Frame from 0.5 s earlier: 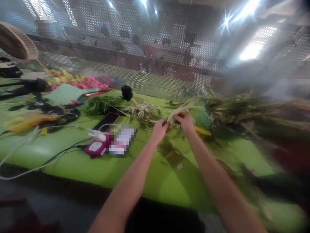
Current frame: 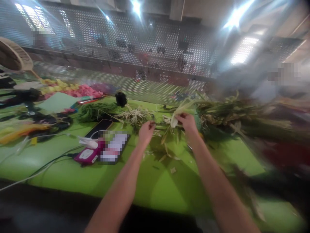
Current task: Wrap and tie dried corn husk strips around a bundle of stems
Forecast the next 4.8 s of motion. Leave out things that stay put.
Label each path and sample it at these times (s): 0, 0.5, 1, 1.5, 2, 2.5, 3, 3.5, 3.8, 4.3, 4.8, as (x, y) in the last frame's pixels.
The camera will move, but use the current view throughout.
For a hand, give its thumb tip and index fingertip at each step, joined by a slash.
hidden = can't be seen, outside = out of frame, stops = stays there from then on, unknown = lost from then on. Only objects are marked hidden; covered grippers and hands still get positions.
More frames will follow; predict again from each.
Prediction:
pale dried corn husk: (178, 113) (163, 125) (179, 111) (181, 111) (174, 115) (168, 119) (166, 122) (151, 120) (166, 122) (159, 127) (162, 124)
thin corn husk strip: hidden hidden (158, 122) (149, 121) hidden hidden hidden hidden hidden hidden hidden
left hand: (142, 126)/(143, 125) (147, 126)/(146, 128) (138, 124)/(138, 126) (137, 124)/(137, 126) (143, 123)/(141, 122) (154, 132)/(152, 133) (144, 126)/(144, 127) (137, 126)/(135, 125) (148, 126)/(146, 129) (151, 128)/(150, 130) (151, 128)/(149, 131)
right hand: (161, 117)/(163, 117) (150, 129)/(152, 131) (163, 115)/(165, 118) (167, 116)/(170, 117) (159, 121)/(163, 121) (153, 122)/(157, 123) (154, 122)/(155, 123) (157, 135)/(158, 134) (155, 127)/(158, 126) (149, 128)/(153, 127) (155, 133)/(152, 129)

